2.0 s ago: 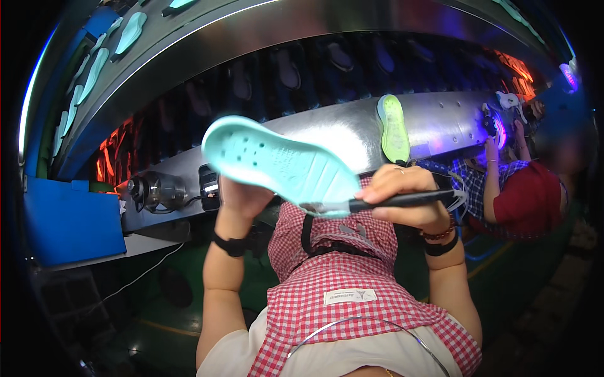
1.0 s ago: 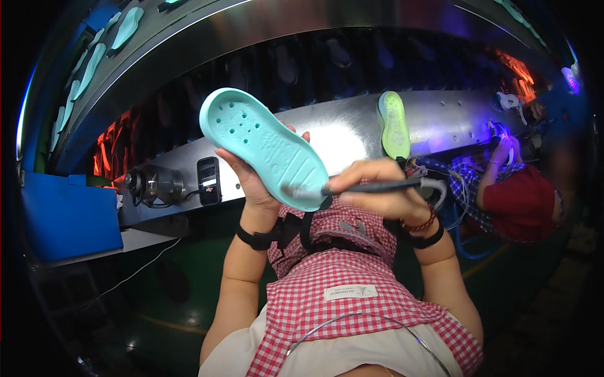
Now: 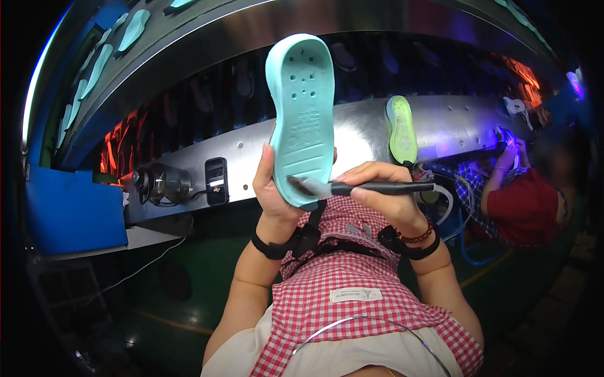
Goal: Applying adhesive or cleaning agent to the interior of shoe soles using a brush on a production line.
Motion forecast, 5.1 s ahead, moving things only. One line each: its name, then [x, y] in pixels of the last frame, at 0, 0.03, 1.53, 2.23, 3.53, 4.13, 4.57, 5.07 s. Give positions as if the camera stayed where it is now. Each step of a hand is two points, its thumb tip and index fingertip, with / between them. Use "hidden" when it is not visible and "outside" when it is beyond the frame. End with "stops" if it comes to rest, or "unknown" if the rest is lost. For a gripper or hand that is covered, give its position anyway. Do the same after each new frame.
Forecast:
black-handled glue brush: [359, 188] [357, 192] [395, 211] [372, 160] [418, 153] [418, 158] [416, 150] [432, 149]
turquoise shoe sole: [302, 121] [300, 120] [335, 178] [340, 150] hidden hidden [176, 2] [176, 2]
left hand: [262, 143]/[303, 120] [261, 142]/[302, 118] [317, 163]/[331, 161] [312, 150]/[332, 142] outside outside outside outside
right hand: [353, 202]/[344, 189] [350, 201]/[342, 187] [391, 213]/[374, 212] [369, 163]/[358, 156] [425, 155]/[418, 147] [424, 158]/[419, 151] [422, 153]/[416, 146] [436, 153]/[436, 145]

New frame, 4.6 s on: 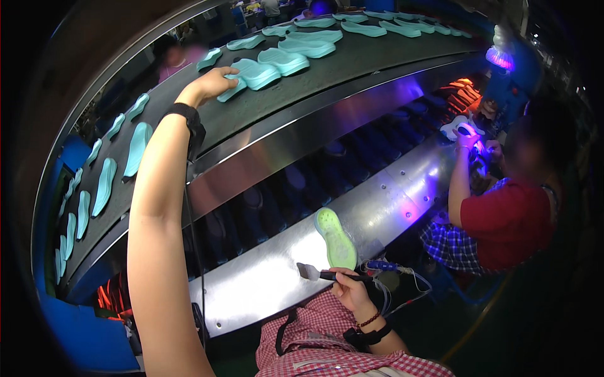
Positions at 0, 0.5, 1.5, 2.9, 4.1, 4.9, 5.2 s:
black-handled glue brush: [332, 275] [347, 270] [248, 312] [266, 331] [276, 348] [267, 338] [256, 317]
turquoise shoe sole: [231, 88] [189, 181] [265, 300] [210, 297] [269, 306] [228, 307] [250, 306]
turquoise shoe sole: [256, 73] [233, 90] hidden hidden hidden hidden hidden
turquoise shoe sole: [283, 61] [260, 77] hidden hidden hidden hidden hidden
turquoise shoe sole: [307, 47] [281, 64] hidden hidden hidden hidden hidden
left hand: [241, 84]/[237, 81] [145, 198]/[152, 183] [219, 304]/[245, 289] [166, 320]/[191, 290] [226, 320]/[249, 316] [182, 302]/[212, 290] [197, 304]/[230, 288]
right hand: [339, 276]/[331, 271] [351, 272]/[350, 264] [244, 316]/[237, 307] [265, 343]/[253, 334] [275, 354]/[260, 351] [268, 343]/[257, 335] [250, 326]/[244, 317]

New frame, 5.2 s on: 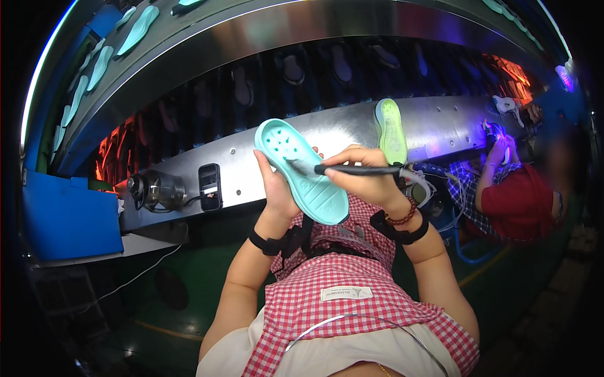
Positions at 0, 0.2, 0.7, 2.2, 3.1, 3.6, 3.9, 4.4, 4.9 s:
black-handled glue brush: [342, 170] [338, 214] [356, 178] [341, 177] [370, 193] [375, 180] [341, 166] [329, 143] [340, 134]
turquoise shoe sole: [301, 172] [277, 167] [268, 163] [277, 105] [314, 168] [304, 169] [317, 155] [309, 147] [291, 141]
left hand: [250, 153]/[300, 138] [229, 156]/[277, 135] [208, 155]/[259, 121] [229, 133]/[273, 112] [289, 152]/[307, 157] [279, 155]/[296, 156] [286, 149]/[304, 149] [287, 148]/[300, 144] [264, 141]/[285, 140]
right hand: [331, 179]/[326, 167] [333, 216]/[326, 206] [341, 195]/[334, 182] [334, 185]/[327, 172] [366, 200]/[351, 193] [373, 191]/[359, 181] [331, 179]/[319, 169] [314, 148]/[310, 151] [328, 135]/[323, 131]

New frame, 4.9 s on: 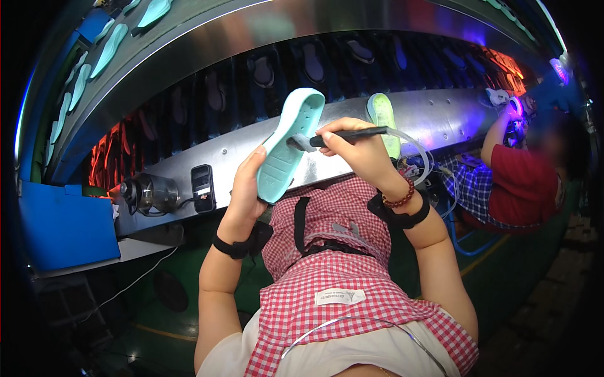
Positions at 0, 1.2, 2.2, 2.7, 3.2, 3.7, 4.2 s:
black-handled glue brush: [338, 137] [311, 154] [337, 128] [349, 140] [383, 129] [376, 144] [401, 122]
turquoise shoe sole: [289, 144] [288, 148] [285, 146] [285, 144] [287, 136] [289, 131] outside
left hand: [262, 147]/[283, 143] [274, 149]/[291, 143] [257, 151]/[288, 145] [256, 148]/[288, 143] [261, 140]/[292, 131] [265, 134]/[294, 125] outside
right hand: [325, 138]/[321, 134] [299, 158]/[301, 133] [336, 129]/[326, 116] [351, 145]/[336, 132] [395, 134]/[375, 119] [409, 141]/[382, 132] [429, 128]/[409, 116]

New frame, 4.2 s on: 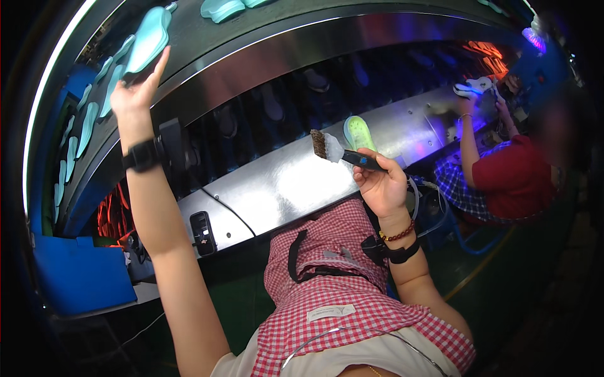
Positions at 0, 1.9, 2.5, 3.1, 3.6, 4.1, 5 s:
black-handled glue brush: [354, 157] [387, 172] [358, 169] [295, 204] [304, 204] [311, 204] [309, 230]
turquoise shoe sole: [148, 41] [102, 141] stops
turquoise shoe sole: [223, 8] [262, 21] [285, 206] [289, 202] [286, 206] [253, 196] [251, 177]
left hand: [125, 75]/[150, 56] [233, 21]/[234, 21] [253, 200]/[292, 191] [251, 198]/[281, 180] [242, 198]/[271, 177] [211, 203]/[245, 172] [230, 206]/[260, 184]
right hand: [384, 158]/[362, 150] [390, 173]/[389, 166] [362, 168]/[358, 160] [287, 211]/[280, 199] [292, 216]/[285, 207] [303, 215]/[296, 203] [302, 240]/[290, 229]

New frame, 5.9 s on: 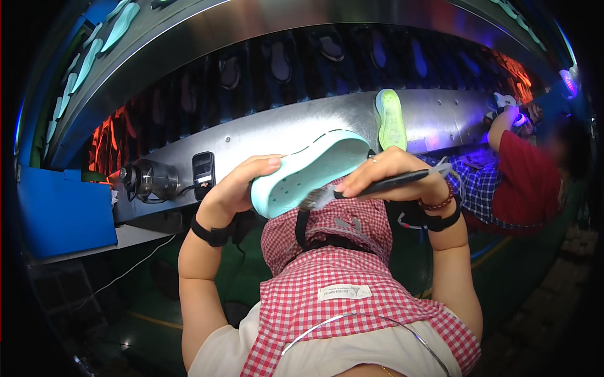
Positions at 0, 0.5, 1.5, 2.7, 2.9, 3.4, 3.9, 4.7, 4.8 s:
black-handled glue brush: [366, 187] [361, 180] [341, 175] [342, 169] [339, 191] [350, 184] [372, 163] [339, 157] [337, 157]
turquoise shoe sole: [310, 172] [271, 161] [259, 146] [282, 105] [282, 103] [321, 156] [309, 163] [307, 130] [306, 129]
left hand: [271, 156]/[297, 165] [226, 139]/[272, 125] [201, 147]/[258, 114] [231, 129]/[278, 106] [233, 121]/[278, 103] [293, 139]/[312, 142] [284, 147]/[300, 149] [276, 131]/[300, 128] [275, 131]/[298, 127]
right hand: [364, 201]/[353, 193] [353, 190]/[347, 175] [336, 189]/[326, 175] [330, 179]/[322, 168] [333, 204]/[324, 191] [354, 198]/[339, 193] [372, 178]/[357, 170] [332, 158]/[325, 150] [331, 156]/[326, 147]

